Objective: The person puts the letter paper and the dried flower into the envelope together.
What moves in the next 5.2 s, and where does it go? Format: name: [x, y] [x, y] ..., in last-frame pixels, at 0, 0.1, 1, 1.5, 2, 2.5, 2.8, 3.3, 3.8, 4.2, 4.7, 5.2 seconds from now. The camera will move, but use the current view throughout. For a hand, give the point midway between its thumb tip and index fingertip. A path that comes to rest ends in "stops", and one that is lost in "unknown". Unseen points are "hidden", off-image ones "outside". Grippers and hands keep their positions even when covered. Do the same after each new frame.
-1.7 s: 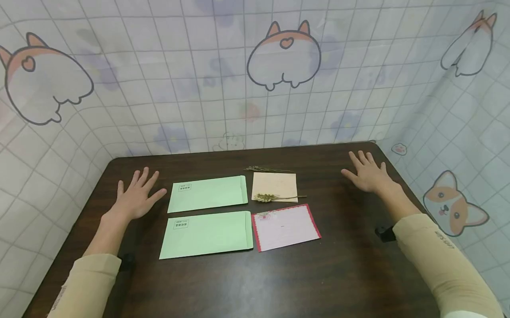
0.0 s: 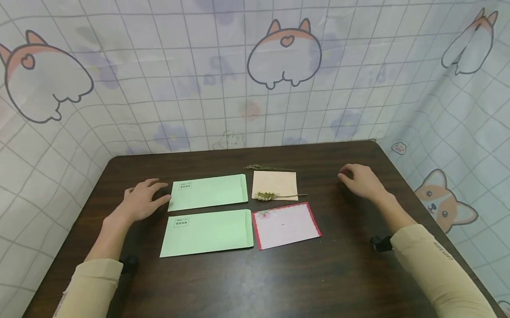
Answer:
left hand: [173, 189] [175, 189] [198, 196] [210, 202] [221, 212] [227, 222] [227, 227] stops
right hand: [335, 173] [333, 174] [313, 181] [301, 188] [289, 194] [276, 201] [267, 207] [258, 214] [249, 217] [245, 218] stops

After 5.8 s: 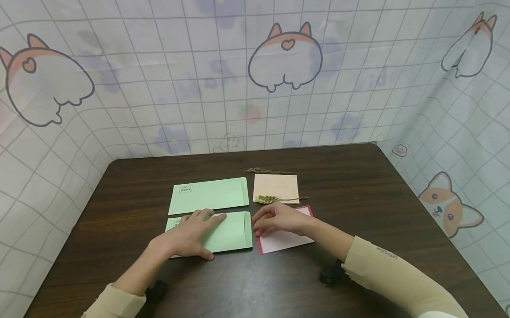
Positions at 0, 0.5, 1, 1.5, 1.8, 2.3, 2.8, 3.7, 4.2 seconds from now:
pink letter paper with red border: [288, 233] [288, 233] [288, 233] [288, 233] [288, 233] [288, 229] [287, 230] [288, 228] [281, 220]
right hand: [254, 221] [276, 216] [292, 208] [301, 205] [303, 205] [303, 208] [303, 208] [304, 203] [302, 200]

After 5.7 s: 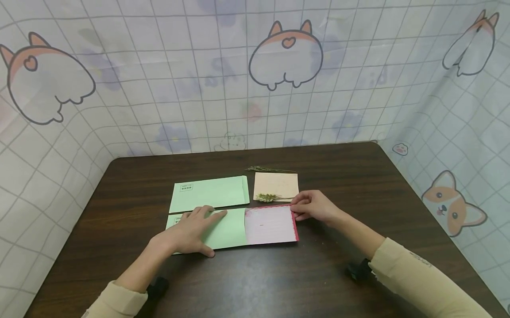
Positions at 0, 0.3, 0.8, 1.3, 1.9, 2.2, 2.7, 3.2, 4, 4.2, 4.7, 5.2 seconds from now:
pink letter paper with red border: [265, 225] [262, 225] [258, 226] [256, 226] [255, 227] [254, 227] [252, 227] [250, 227] [248, 228] [247, 228] hidden hidden
right hand: [289, 206] [286, 207] [279, 208] [273, 210] [266, 211] [263, 211] [259, 212] [256, 213] [250, 213] [250, 213] [251, 212] [270, 205]

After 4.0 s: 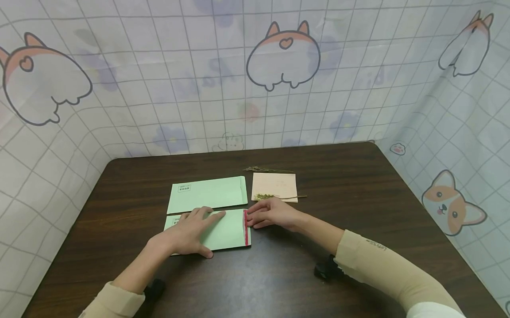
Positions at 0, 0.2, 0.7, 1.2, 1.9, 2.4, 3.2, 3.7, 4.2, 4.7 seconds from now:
right hand: [248, 214] [248, 213] [250, 212] [268, 206] [295, 190] [303, 190] [299, 195] [301, 194] stops

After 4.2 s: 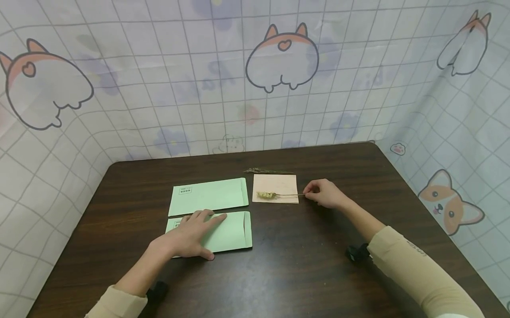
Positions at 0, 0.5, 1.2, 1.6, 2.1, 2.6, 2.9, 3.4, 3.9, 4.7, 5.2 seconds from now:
yellow-green dried flower: [277, 195] [276, 190] [271, 203] [268, 212] [263, 217] [257, 218] [257, 217] [256, 216] [255, 217] [252, 216] [251, 219]
right hand: [303, 193] [304, 192] [300, 200] [297, 205] [290, 209] [281, 212] [276, 213] [270, 214] [266, 214] [259, 214] [257, 216]

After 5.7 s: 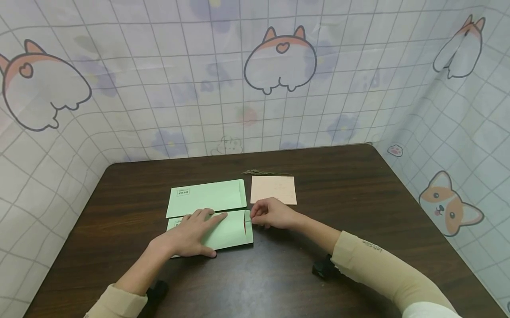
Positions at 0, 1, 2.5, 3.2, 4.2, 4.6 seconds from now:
left hand: [223, 230] [224, 231] [222, 231] [220, 205] [221, 195] [219, 196]
right hand: [251, 218] [249, 218] [252, 221] [251, 200] [243, 184] [242, 185]

